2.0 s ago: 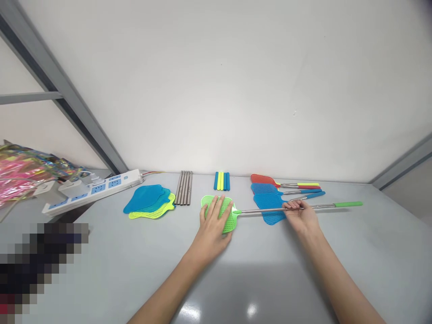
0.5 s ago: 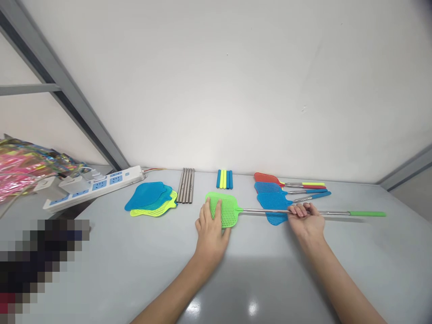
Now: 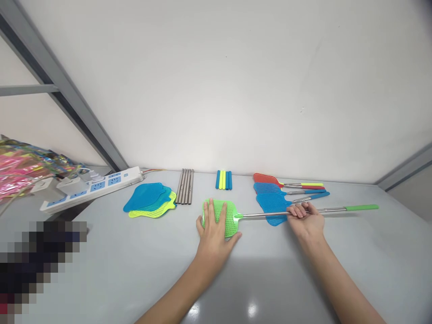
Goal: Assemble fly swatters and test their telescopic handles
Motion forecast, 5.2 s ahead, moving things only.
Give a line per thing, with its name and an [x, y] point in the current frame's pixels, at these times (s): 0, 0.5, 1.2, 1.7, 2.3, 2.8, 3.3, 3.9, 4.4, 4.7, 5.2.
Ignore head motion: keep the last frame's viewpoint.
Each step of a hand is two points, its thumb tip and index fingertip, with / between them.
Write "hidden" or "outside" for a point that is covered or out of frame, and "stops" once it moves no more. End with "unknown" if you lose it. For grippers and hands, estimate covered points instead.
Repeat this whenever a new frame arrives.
green fly swatter with telescopic metal handle: [275, 214] [260, 224] [260, 227] [259, 227] [257, 228] [256, 228] [254, 229] [255, 232] [254, 233] [258, 231] [261, 229]
left hand: [237, 232]/[228, 205] [242, 232]/[241, 237] [241, 237]/[237, 248] [237, 234]/[232, 247] [236, 233]/[231, 246] [237, 234]/[233, 247] [236, 233]/[233, 248] [239, 237]/[236, 251] [240, 237]/[237, 250] [246, 238]/[243, 251] [248, 239]/[242, 251]
right hand: [304, 203]/[309, 208] [296, 200]/[298, 209] [302, 198]/[308, 211] [302, 201]/[305, 215] [298, 203]/[301, 218] [294, 205]/[298, 220] [292, 207]/[294, 222] [287, 208]/[290, 223] [284, 208]/[288, 223] [287, 202]/[292, 217] [294, 197]/[298, 208]

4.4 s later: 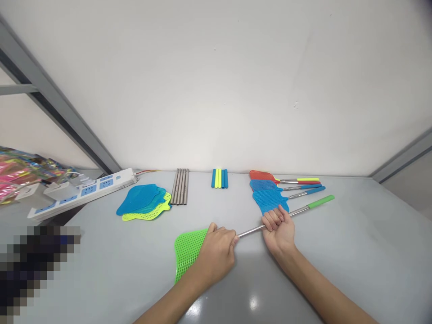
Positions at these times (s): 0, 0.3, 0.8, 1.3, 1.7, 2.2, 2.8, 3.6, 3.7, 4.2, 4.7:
left hand: [236, 236]/[234, 250] [242, 238]/[239, 251] [244, 238]/[238, 250] [241, 239]/[240, 252] [241, 238]/[240, 251] [241, 240]/[241, 251] [240, 240]/[242, 251] [245, 246]/[243, 258] [245, 247]/[243, 258] [244, 248]/[239, 257] [243, 246]/[239, 259]
right hand: [279, 205]/[283, 220] [282, 199]/[288, 213] [289, 194]/[294, 204] [291, 193]/[295, 202] [290, 194]/[294, 202] [288, 195]/[293, 204] [287, 195]/[292, 204] [283, 197]/[288, 204] stops

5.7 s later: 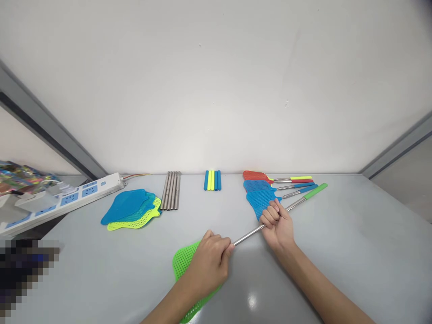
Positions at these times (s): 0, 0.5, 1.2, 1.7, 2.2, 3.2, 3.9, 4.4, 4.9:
green fly swatter with telescopic metal handle: [245, 238] [244, 239] [244, 241] [244, 244] [242, 246] [239, 234] [239, 228] [235, 221] [235, 220]
left hand: [232, 245]/[225, 261] [232, 245]/[224, 262] [233, 248]/[227, 265] [234, 248]/[228, 266] [233, 250]/[228, 266] [234, 240]/[230, 249] [226, 233]/[228, 239] [216, 226]/[224, 225] [242, 246]/[250, 241]
right hand: [277, 200]/[278, 212] [274, 204]/[274, 216] [267, 208]/[268, 222] [264, 211]/[265, 225] [260, 215]/[260, 229] [253, 208]/[255, 218] [256, 207]/[255, 212] [250, 210]/[242, 216] [251, 211]/[245, 216]

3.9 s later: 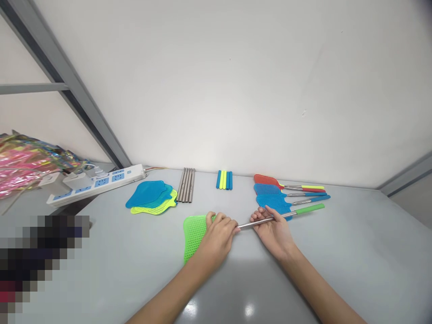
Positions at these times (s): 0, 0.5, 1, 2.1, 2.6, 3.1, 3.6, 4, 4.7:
green fly swatter with telescopic metal handle: [249, 225] [246, 218] [246, 217] [239, 217] [243, 219] [242, 220] [243, 221] [240, 219] [237, 221]
left hand: [237, 228]/[238, 233] [228, 220]/[235, 221] [253, 241]/[260, 237] [211, 206]/[218, 213] [220, 207]/[219, 225] [226, 213]/[222, 237] [225, 213]/[223, 237] [227, 212]/[223, 232] [224, 211]/[219, 231]
right hand: [267, 207]/[266, 211] [261, 209]/[253, 214] [262, 210]/[256, 214] [258, 212]/[244, 215] [257, 214]/[258, 236] [259, 217]/[261, 239] [256, 218]/[258, 240] [258, 213]/[261, 235] [253, 215]/[257, 236]

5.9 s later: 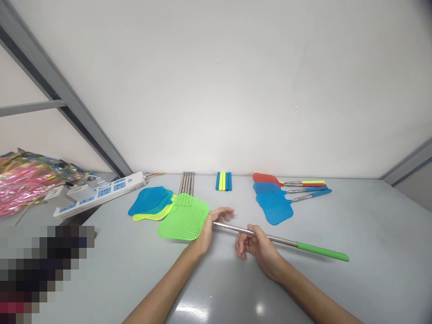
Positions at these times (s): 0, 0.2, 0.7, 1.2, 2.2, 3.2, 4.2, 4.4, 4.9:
green fly swatter with telescopic metal handle: [240, 229] [239, 231] [239, 232] [240, 233] [240, 228] [243, 227] [261, 218] [258, 219] [259, 233]
left hand: [216, 213]/[234, 210] [218, 214]/[234, 205] [220, 217]/[240, 214] [223, 220]/[243, 219] [226, 216]/[242, 218] [231, 219]/[243, 216] [224, 217]/[224, 199] [227, 218]/[227, 200] [246, 242]/[240, 256]
right hand: [250, 224]/[243, 253] [250, 224]/[244, 253] [250, 225]/[245, 255] [249, 225]/[243, 257] [252, 219]/[246, 244] [250, 221]/[249, 244] [264, 212]/[263, 233] [269, 207]/[269, 234] [265, 207]/[275, 229]

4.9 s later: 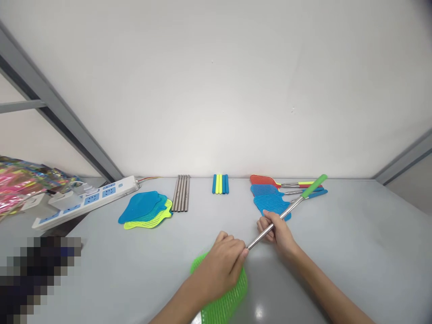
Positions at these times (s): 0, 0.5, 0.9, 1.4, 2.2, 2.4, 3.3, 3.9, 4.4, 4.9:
green fly swatter with telescopic metal handle: [258, 239] [255, 237] [254, 240] [253, 238] [253, 242] [252, 240] [245, 244] [244, 244] [245, 245] [244, 242]
right hand: [263, 211]/[274, 234] [257, 219]/[270, 239] [254, 224]/[267, 246] [251, 222]/[264, 244] [273, 208]/[281, 225] [275, 205]/[279, 221] [294, 201]/[301, 216] [294, 203]/[298, 219] [289, 206]/[293, 222] [289, 201]/[291, 216]

